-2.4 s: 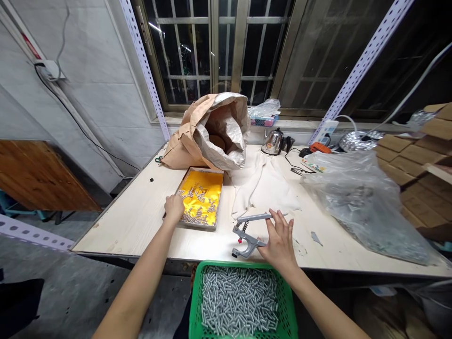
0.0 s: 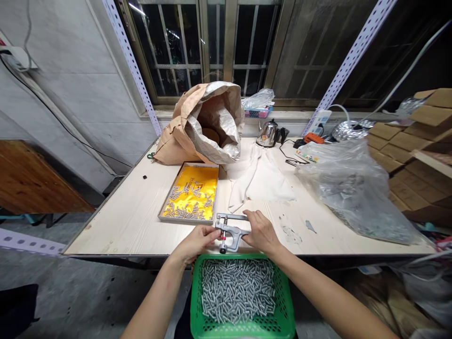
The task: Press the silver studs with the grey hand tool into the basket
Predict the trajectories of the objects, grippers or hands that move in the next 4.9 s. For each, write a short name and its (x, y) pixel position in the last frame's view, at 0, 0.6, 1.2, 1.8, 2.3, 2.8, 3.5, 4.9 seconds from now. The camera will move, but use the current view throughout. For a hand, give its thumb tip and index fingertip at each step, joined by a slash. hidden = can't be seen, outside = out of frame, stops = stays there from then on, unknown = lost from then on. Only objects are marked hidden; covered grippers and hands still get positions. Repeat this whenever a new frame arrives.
grey hand press pliers: (234, 231) (233, 229) (245, 230) (243, 230) (239, 226) (236, 232) (236, 232) (251, 241)
small silver stud: hidden hidden hidden hidden (221, 229) (226, 239) (225, 243) hidden
left hand: (223, 234)/(225, 238) (231, 239)/(226, 246) (193, 212)/(195, 213) (176, 196)/(180, 195) (223, 228)/(220, 227) (231, 244)/(226, 242) (232, 246)/(229, 245) (209, 244)/(210, 244)
right hand: (245, 227)/(244, 218) (240, 222)/(243, 214) (256, 224)/(255, 207) (254, 224)/(253, 209) (250, 221)/(249, 205) (249, 227)/(245, 207) (246, 224)/(244, 214) (261, 236)/(259, 216)

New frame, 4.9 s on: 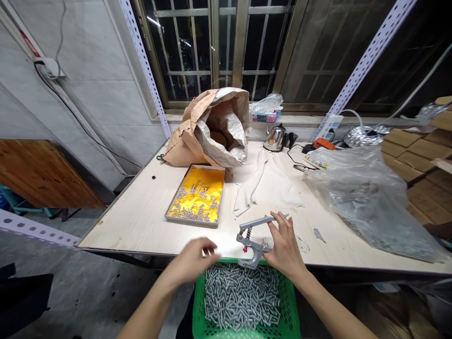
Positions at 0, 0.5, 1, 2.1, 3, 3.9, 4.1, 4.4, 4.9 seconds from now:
grey hand press pliers: (255, 246) (254, 242) (245, 231) (243, 232) (250, 237) (246, 229) stops
left hand: (213, 246)/(214, 246) (186, 197)/(189, 196) (236, 238)/(230, 236) (231, 226)/(234, 240) (205, 215)/(207, 215) (230, 233)/(226, 232) (237, 241)/(232, 241) (237, 247)/(231, 244) (231, 229)/(233, 232)
right hand: (266, 242)/(265, 220) (266, 237)/(264, 220) (257, 231)/(257, 210) (253, 232)/(252, 231) (261, 231)/(260, 215) (256, 225)/(256, 208) (254, 227)/(254, 208) (254, 232)/(253, 210) (255, 229)/(254, 225)

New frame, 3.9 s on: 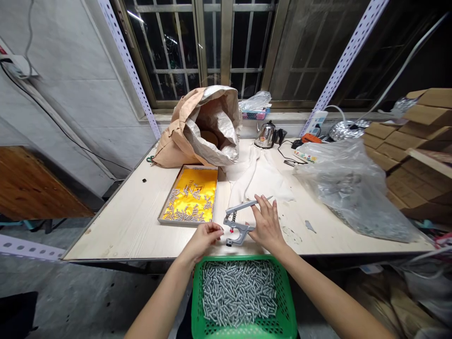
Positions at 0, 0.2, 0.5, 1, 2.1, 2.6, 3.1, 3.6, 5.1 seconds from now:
grey hand press pliers: (241, 227) (239, 229) (238, 232) (238, 229) (241, 230) (243, 230) (242, 229) (237, 231) (241, 238)
small silver stud: hidden hidden hidden hidden hidden hidden hidden (228, 237) (232, 250)
left hand: (225, 231)/(221, 231) (232, 239)/(227, 239) (232, 245)/(226, 243) (226, 227)/(228, 231) (205, 232)/(207, 230) (180, 196)/(184, 196) (191, 205)/(193, 205) (232, 239)/(222, 221) (218, 238)/(209, 219)
right hand: (250, 222)/(250, 205) (249, 224)/(247, 206) (249, 228)/(247, 207) (250, 226)/(248, 222) (249, 225)/(248, 205) (250, 225)/(249, 205) (249, 225)/(249, 205) (246, 228)/(245, 207) (250, 232)/(251, 228)

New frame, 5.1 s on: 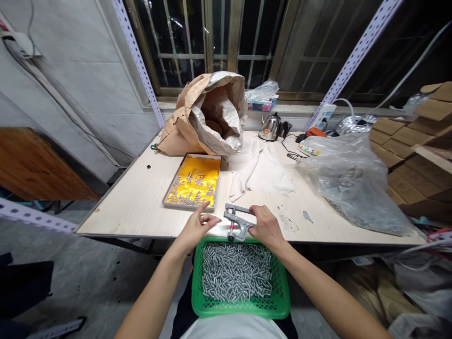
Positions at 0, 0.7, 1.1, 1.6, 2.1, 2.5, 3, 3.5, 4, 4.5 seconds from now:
grey hand press pliers: (241, 222) (250, 223) (245, 233) (245, 257) (250, 251) (257, 243) (255, 233) (248, 231) (241, 215) (240, 222)
small silver stud: (231, 233) (237, 240) (240, 245) (235, 272) hidden hidden hidden hidden hidden hidden
small silver stud: hidden hidden hidden hidden hidden hidden hidden hidden (230, 219) (230, 228)
left hand: (219, 219)/(210, 203) (147, 231)/(151, 226) (183, 245)/(188, 241) (234, 272)/(235, 288) (227, 280)/(225, 292) (188, 195)/(190, 196) (183, 181)/(185, 180) (190, 179)/(193, 180) (233, 221)/(230, 224) (233, 233)/(230, 236)
right hand: (249, 217)/(250, 214) (249, 223)/(252, 213) (246, 232)/(251, 219) (248, 250)/(251, 234) (259, 246)/(261, 228) (261, 236)/(266, 222) (260, 226)/(265, 214) (255, 223)/(258, 211) (253, 212)/(250, 194) (253, 221)/(248, 198)

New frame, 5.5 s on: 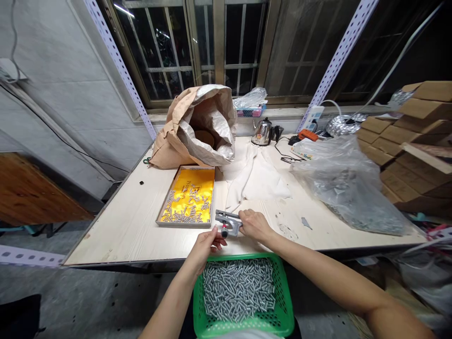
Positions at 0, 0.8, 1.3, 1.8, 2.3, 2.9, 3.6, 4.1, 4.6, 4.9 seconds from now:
grey hand press pliers: (232, 223) (241, 236) (244, 240) (236, 231) (234, 236) (238, 241) (238, 234) (235, 229) (245, 238) (247, 240)
small silver stud: hidden hidden hidden (220, 233) (224, 243) (230, 251) (229, 246) (226, 242) hidden hidden
left hand: (220, 227)/(226, 238) (221, 274)/(221, 280) (175, 212)/(176, 208) (224, 234)/(220, 231) (227, 243)/(214, 219) (235, 254)/(222, 222) (224, 237)/(213, 221) (226, 236)/(228, 245) (217, 252)/(217, 259) (187, 207)/(189, 207)
right hand: (238, 222)/(241, 218) (255, 234)/(252, 209) (257, 236)/(256, 215) (251, 231)/(248, 207) (251, 236)/(244, 211) (254, 241)/(246, 210) (251, 231)/(248, 218) (243, 224)/(244, 218) (250, 230)/(250, 209) (251, 234)/(252, 214)

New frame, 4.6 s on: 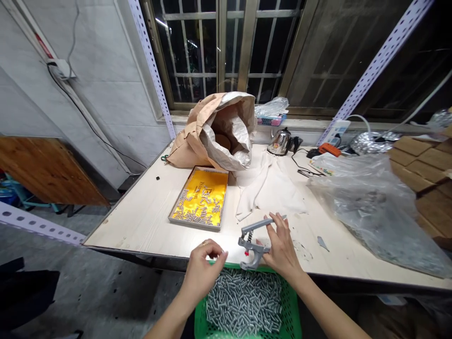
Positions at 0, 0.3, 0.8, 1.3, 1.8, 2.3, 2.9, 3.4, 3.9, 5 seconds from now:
grey hand press pliers: (256, 248) (257, 250) (256, 252) (251, 251) (255, 243) (247, 240) (247, 241) (243, 235) (250, 242) (250, 237)
left hand: (228, 257)/(226, 264) (200, 207)/(201, 207) (204, 197)/(202, 197) (200, 188)/(198, 189) (219, 207)/(216, 208) (241, 248)/(236, 248) (244, 251)/(239, 251) (236, 236)/(238, 248) (229, 250)/(228, 258) (238, 240)/(227, 226)
right hand: (261, 240)/(264, 218) (262, 244)/(266, 224) (266, 247)/(265, 227) (260, 247)/(260, 227) (267, 243)/(267, 224) (260, 241)/(257, 216) (260, 238)/(257, 223) (254, 235)/(255, 230) (264, 238)/(262, 215) (265, 239)/(262, 215)

